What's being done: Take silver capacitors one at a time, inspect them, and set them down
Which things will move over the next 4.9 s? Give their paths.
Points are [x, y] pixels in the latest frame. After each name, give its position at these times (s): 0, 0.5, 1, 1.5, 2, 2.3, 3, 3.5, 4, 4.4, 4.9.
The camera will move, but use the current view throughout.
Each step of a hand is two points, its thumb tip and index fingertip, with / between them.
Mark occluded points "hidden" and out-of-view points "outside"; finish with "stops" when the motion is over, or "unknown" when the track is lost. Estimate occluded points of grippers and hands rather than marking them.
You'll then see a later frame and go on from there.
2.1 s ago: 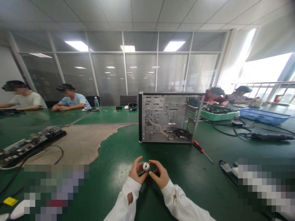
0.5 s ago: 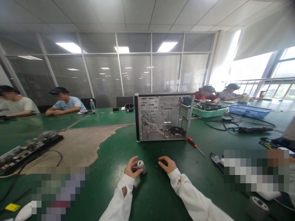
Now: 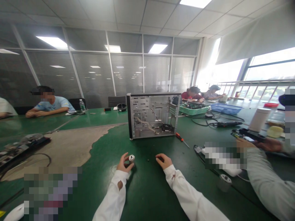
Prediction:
silver cylindrical capacitor: [132, 160] [131, 162] [131, 161] [131, 163] [132, 161] [132, 162] [143, 172] [207, 215] [247, 206] [243, 205] [243, 205]
left hand: [132, 163]/[127, 154] [125, 173]/[123, 163] [131, 170]/[128, 160] [131, 170]/[127, 159] [133, 167]/[129, 157] [132, 168]/[128, 158] [135, 176]/[137, 166] [131, 172]/[132, 165] [130, 174]/[131, 168] stops
right hand: [158, 159]/[156, 157] [155, 165]/[153, 161] [149, 167]/[146, 157] [150, 167]/[147, 158] [150, 165]/[146, 157] [151, 165]/[147, 157] [140, 175]/[141, 163] [202, 215]/[201, 197] [220, 205]/[222, 191] [148, 177]/[143, 164] [160, 181]/[154, 181]

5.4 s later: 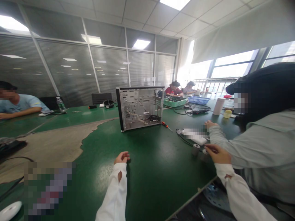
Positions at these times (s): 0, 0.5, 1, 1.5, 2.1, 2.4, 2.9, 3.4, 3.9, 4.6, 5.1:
silver cylindrical capacitor: [196, 149] [196, 149] [195, 148] [150, 149] [131, 150] [132, 149] [131, 151] [131, 152] [130, 153] [133, 151] [131, 149]
left hand: [127, 158]/[128, 153] [127, 157]/[128, 152] [127, 158]/[127, 152] [127, 158]/[127, 152] [132, 152]/[130, 144] [132, 153]/[131, 145] [130, 149]/[127, 148] [129, 149]/[127, 148] [127, 148]/[128, 150] [127, 148]/[137, 154] [124, 147]/[135, 151]
right hand: [206, 147]/[206, 146] [207, 151]/[208, 149] [197, 149]/[192, 144] [150, 153]/[144, 143] [137, 156]/[135, 143] [135, 158]/[133, 144] [134, 161]/[132, 146] [134, 160]/[132, 148] [132, 157]/[132, 147] [133, 155]/[132, 148] [136, 149]/[133, 146]

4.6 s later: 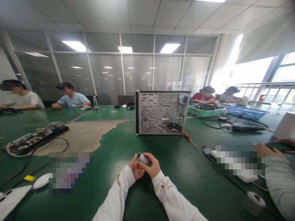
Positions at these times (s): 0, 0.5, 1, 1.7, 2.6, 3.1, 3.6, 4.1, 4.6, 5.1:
silver cylindrical capacitor: [143, 159] [141, 156] [141, 155] [143, 155] [138, 152] [130, 150] [137, 153] [140, 158] [142, 161] [141, 162]
left hand: [137, 153]/[146, 163] [134, 151]/[145, 159] [142, 154]/[139, 155] [143, 161]/[142, 150] [140, 153]/[135, 151] [124, 150]/[136, 151] [142, 157]/[133, 150] [141, 167]/[138, 152] [144, 167]/[139, 153] [145, 166]/[143, 160]
right hand: [142, 164]/[142, 155] [146, 158]/[144, 154] [145, 157]/[144, 154] [143, 161]/[144, 155] [148, 155]/[145, 153] [147, 156]/[144, 154] [149, 154]/[147, 153] [149, 154]/[147, 153] [147, 157]/[147, 154] [145, 160]/[143, 157]

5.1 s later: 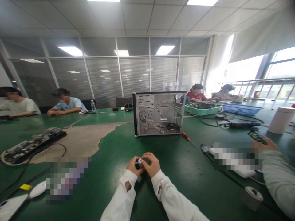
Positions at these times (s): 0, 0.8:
right hand: [143, 161]/[141, 159] [149, 157]/[148, 156]

